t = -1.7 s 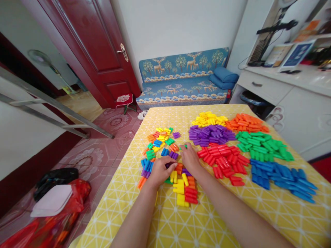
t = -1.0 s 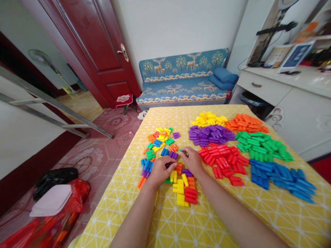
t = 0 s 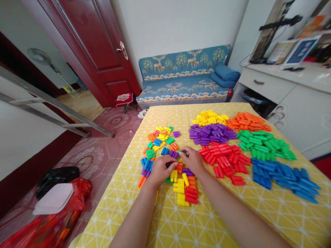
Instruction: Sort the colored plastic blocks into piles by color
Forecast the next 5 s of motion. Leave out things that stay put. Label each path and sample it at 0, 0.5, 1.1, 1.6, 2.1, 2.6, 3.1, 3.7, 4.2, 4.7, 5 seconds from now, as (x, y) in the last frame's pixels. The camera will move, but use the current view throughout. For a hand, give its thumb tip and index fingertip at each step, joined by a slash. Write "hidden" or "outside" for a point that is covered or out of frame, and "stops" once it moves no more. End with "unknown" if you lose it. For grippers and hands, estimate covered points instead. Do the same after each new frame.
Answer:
small green plastic block: (185, 152) (184, 151) (183, 151) (181, 151) (179, 151) (180, 151) (182, 148) (241, 129) (262, 139) hidden hidden
right hand: (180, 152)/(179, 152) (180, 152)/(179, 152) (180, 152)/(180, 151) (180, 152)/(180, 151) (180, 152)/(180, 151) (180, 152)/(180, 151) (183, 150)/(182, 146) (239, 130)/(242, 128) (259, 139)/(257, 138) (187, 156)/(181, 151) (174, 160)/(170, 150)

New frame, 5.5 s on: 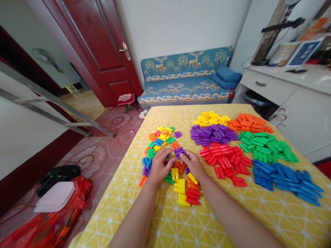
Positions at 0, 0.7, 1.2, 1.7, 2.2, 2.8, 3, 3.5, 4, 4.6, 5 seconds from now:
purple plastic block: (179, 152) (178, 153) (179, 154) (178, 155) (178, 156) (178, 156) (180, 152) (205, 129) hidden hidden hidden
left hand: (174, 159)/(175, 150) (176, 161)/(179, 155) (176, 162)/(180, 155) (178, 164)/(180, 155) (178, 163)/(179, 156) (178, 163)/(179, 156) (177, 161)/(177, 156) (175, 160)/(177, 158) (175, 160)/(177, 158) (163, 156)/(166, 154) (145, 148)/(145, 142)
right hand: (180, 155)/(178, 156) (179, 156)/(180, 148) (177, 158)/(178, 149) (177, 159)/(177, 149) (176, 160)/(177, 150) (176, 159)/(176, 150) (178, 154)/(180, 147) (203, 131)/(204, 124) (194, 145)/(192, 140) (174, 165)/(175, 152) (176, 162)/(175, 154)

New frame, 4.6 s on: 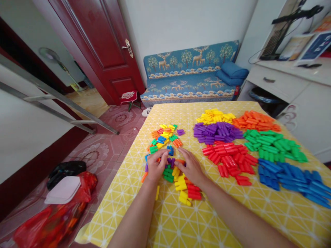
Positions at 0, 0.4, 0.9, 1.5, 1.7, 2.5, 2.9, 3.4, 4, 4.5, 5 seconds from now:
orange plastic block: (178, 143) (178, 143) (178, 143) (178, 143) (178, 143) (183, 149) (185, 152) (183, 154) (182, 154) (214, 133) (260, 116)
left hand: (166, 153)/(169, 151) (148, 145)/(148, 139) (165, 150)/(168, 145) (180, 132)/(176, 124) (181, 137)/(179, 128) (180, 151)/(183, 147) (184, 151)/(186, 148) (183, 157)/(187, 149) (177, 153)/(184, 150) (181, 158)/(184, 154) (182, 158)/(184, 154)
right hand: (177, 162)/(178, 150) (179, 159)/(178, 152) (183, 155)/(180, 153) (183, 155)/(180, 154) (182, 156)/(180, 154) (189, 153)/(186, 152) (188, 153)/(185, 152) (185, 154)/(185, 151) (183, 157)/(186, 154) (216, 136)/(219, 132) (256, 117)/(265, 116)

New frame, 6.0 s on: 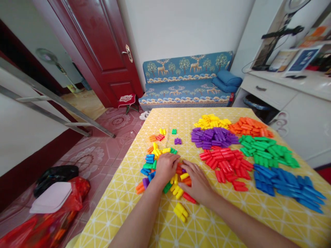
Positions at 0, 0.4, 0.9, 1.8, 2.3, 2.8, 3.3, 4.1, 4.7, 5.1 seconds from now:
orange three-peg plastic block: (179, 169) (179, 167) (182, 159) (180, 160) (182, 158) (183, 158) (183, 159) (202, 141) (253, 121) (248, 122)
right hand: (182, 183)/(179, 167) (181, 171)/(177, 165) (184, 164)/(184, 157) (181, 164)/(181, 164) (184, 161)/(184, 158) (186, 160)/(186, 158) (186, 161)/(185, 159) (206, 143)/(207, 139) (259, 117)/(260, 122) (251, 122)/(254, 117)

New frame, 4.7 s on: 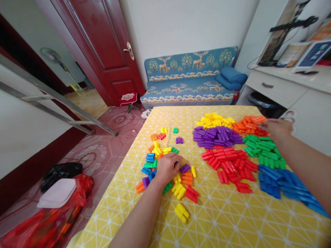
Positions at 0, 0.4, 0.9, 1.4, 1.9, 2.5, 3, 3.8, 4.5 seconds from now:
green three-peg plastic block: (175, 150) (175, 150) (175, 150) (174, 151) (177, 153) (179, 154) (181, 160) (183, 163) (183, 163)
left hand: (180, 162)/(184, 159) (180, 162)/(184, 159) (180, 161)/(183, 158) (175, 157)/(175, 150) (176, 158)/(174, 151) (175, 159)/(180, 154) (176, 160)/(184, 158) (176, 161)/(183, 163) (176, 162)/(181, 165)
right hand: (265, 116)/(266, 121) (257, 121)/(260, 116) (187, 200)/(184, 167) (182, 179)/(178, 166) (187, 167)/(186, 170) (189, 166)/(187, 168) (188, 168)/(184, 162) stops

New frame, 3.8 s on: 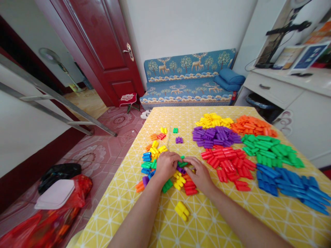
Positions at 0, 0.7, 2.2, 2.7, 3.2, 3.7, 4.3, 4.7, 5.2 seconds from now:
green three-peg plastic block: (183, 162) (183, 162) (183, 163) (186, 164) (238, 144) (280, 145) hidden hidden hidden
yellow plastic block: (182, 211) (182, 211) (182, 211) (182, 211) (182, 211) (182, 211) (178, 203) (178, 208) (178, 208)
left hand: (176, 161)/(183, 162) (176, 162)/(181, 164) (177, 160)/(181, 160) (183, 161)/(185, 158) (183, 162)/(183, 162) (182, 161)/(183, 162) (168, 150)/(175, 153) (142, 141)/(144, 139) (170, 156)/(170, 145)
right hand: (188, 168)/(183, 161) (187, 168)/(183, 163) (189, 169)/(183, 159) (188, 166)/(188, 162) (241, 143)/(243, 140) (280, 141)/(280, 138) (177, 183)/(175, 162) (180, 171)/(177, 158) (186, 167)/(183, 153)

